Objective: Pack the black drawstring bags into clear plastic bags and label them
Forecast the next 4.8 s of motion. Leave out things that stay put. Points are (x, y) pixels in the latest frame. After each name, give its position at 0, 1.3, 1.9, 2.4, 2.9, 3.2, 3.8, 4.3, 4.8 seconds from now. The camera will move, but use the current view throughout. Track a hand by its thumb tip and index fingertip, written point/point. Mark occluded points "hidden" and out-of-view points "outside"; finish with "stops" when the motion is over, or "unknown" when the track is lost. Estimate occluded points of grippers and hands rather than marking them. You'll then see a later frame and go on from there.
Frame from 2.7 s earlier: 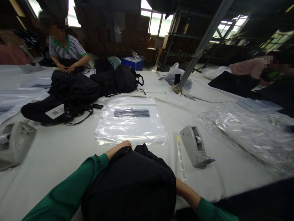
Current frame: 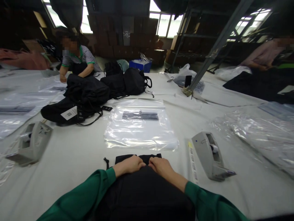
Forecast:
black drawstring bag: (143, 192) (147, 181) stops
clear plastic bag: (140, 126) (143, 128) (143, 129) (144, 128) (141, 125) (144, 128) (141, 135) (142, 139) (144, 153)
left hand: (145, 166)/(141, 171) (138, 125)/(137, 124) (136, 123)/(135, 121) (128, 121)/(132, 118) (110, 117)/(110, 118) (117, 132)/(112, 133) (116, 158)/(115, 160) (117, 154)/(114, 162) (105, 180)/(108, 173)
right hand: (151, 165)/(151, 167) (152, 120)/(153, 124) (158, 119)/(156, 122) (157, 122)/(158, 121) (171, 127)/(173, 129) (176, 129)/(178, 135) (165, 165)/(169, 169) (176, 160)/(179, 175) (186, 179)/(183, 183)

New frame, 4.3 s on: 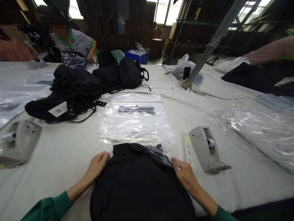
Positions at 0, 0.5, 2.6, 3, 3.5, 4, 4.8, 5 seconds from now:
black drawstring bag: (140, 185) (140, 185) (143, 160) (133, 141) (135, 152) stops
clear plastic bag: (138, 135) (140, 150) (141, 161) (133, 150) (132, 178) (134, 178) (135, 195) (135, 195)
left hand: (111, 151)/(109, 159) (101, 176)/(104, 169) (110, 179)/(109, 172) (98, 172)/(98, 168) unknown
right hand: (173, 156)/(176, 170) (183, 174)/(180, 177) (178, 179)/(172, 175) (172, 174)/(169, 178) (202, 208)/(197, 203) outside/(206, 216) outside/(213, 209) (183, 209)/(168, 194)

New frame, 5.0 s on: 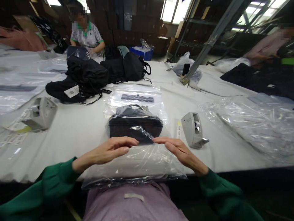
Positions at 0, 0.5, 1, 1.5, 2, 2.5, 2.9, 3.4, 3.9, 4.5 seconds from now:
clear plastic bag: (135, 145) (135, 139) (136, 137) (136, 127) (136, 124) (137, 124) (138, 122) (139, 123) (138, 125) (136, 129)
left hand: (125, 149)/(132, 145) (113, 167)/(123, 156) (138, 160)/(145, 151) (122, 159)/(131, 137) (114, 133)/(116, 135) (116, 119)/(115, 123) (116, 114)/(119, 110) (133, 118)/(137, 114) (134, 118)/(136, 116) (132, 120)/(134, 118)
right hand: (165, 144)/(157, 140) (152, 158)/(147, 148) (159, 175)/(147, 162) (160, 140)/(158, 145) (161, 156)/(158, 142) (164, 122)/(163, 126) (163, 115)/(162, 118) (165, 115)/(167, 124) (177, 116)/(178, 123) (208, 134)/(205, 140)

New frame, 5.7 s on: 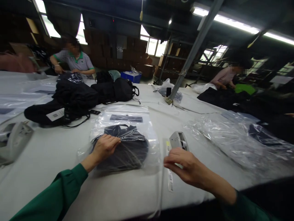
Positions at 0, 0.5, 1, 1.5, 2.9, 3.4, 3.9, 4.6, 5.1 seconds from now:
clear plastic bag: (121, 150) (117, 149) (119, 146) (117, 145) hidden (121, 149) (114, 149) (105, 150) (106, 147)
piece of clear tape: (164, 165) (132, 136) (135, 134) hidden hidden hidden hidden hidden hidden
piece of clear tape: hidden hidden hidden hidden (193, 165) (190, 169) (98, 146) (82, 141) (90, 141)
left hand: (119, 141)/(119, 141) (118, 141)/(119, 141) (118, 140)/(119, 140) (110, 142)/(110, 136) unknown
right hand: (166, 163)/(165, 165) (137, 139)/(139, 139) (136, 133)/(142, 134) (130, 142)/(127, 136) (195, 167)/(194, 169) (188, 170)/(188, 173) (101, 147)/(102, 151) (83, 145)/(86, 146) (93, 149)/(95, 141)

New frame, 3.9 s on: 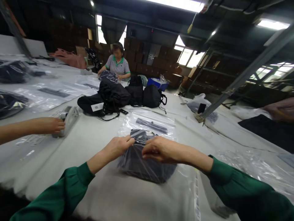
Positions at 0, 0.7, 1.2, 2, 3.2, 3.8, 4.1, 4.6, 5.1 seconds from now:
black drawstring bag: (147, 158) (147, 158) (147, 158) (147, 158) (147, 158) (147, 158) (147, 157) (151, 153) (149, 173)
clear plastic bag: (147, 160) (141, 158) (142, 155) (141, 157) (141, 155) (147, 157) (146, 157) (151, 154) (150, 175)
piece of clear tape: (143, 155) (127, 144) (129, 144) (132, 141) hidden hidden hidden hidden hidden
left hand: (130, 144)/(131, 145) (128, 140)/(134, 137) (129, 140)/(131, 140) (132, 145)/(130, 141) (125, 140)/(124, 140) (139, 148)/(144, 139) (105, 165)/(97, 153) (146, 161)/(141, 149) (145, 184)/(174, 182)
right hand: (146, 158)/(145, 161) (130, 150)/(129, 150) (133, 154)/(131, 144) (145, 149)/(134, 139) (141, 131)/(140, 134) (159, 152)/(157, 145) (159, 155)/(161, 144) (169, 154)/(168, 148) unknown

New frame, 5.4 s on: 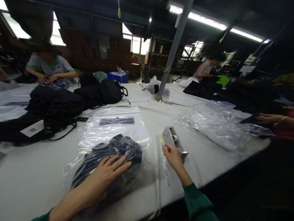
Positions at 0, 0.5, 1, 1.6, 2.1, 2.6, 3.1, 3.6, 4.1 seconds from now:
strip of barcode labels: (165, 163) (165, 163) (158, 151) (154, 143) (163, 156) (160, 149) (164, 170) (184, 168) (182, 144)
left hand: (99, 184)/(131, 162) (102, 186)/(121, 163) (90, 186)/(92, 163) (93, 190)/(101, 169) unknown
right hand: (164, 147)/(163, 146) (161, 143)/(161, 146) (154, 135)/(156, 132) (148, 154)/(144, 148) (161, 144)/(162, 144) (157, 139)/(160, 134) (164, 163)/(163, 155) (188, 166)/(185, 156) (185, 140)/(184, 142)

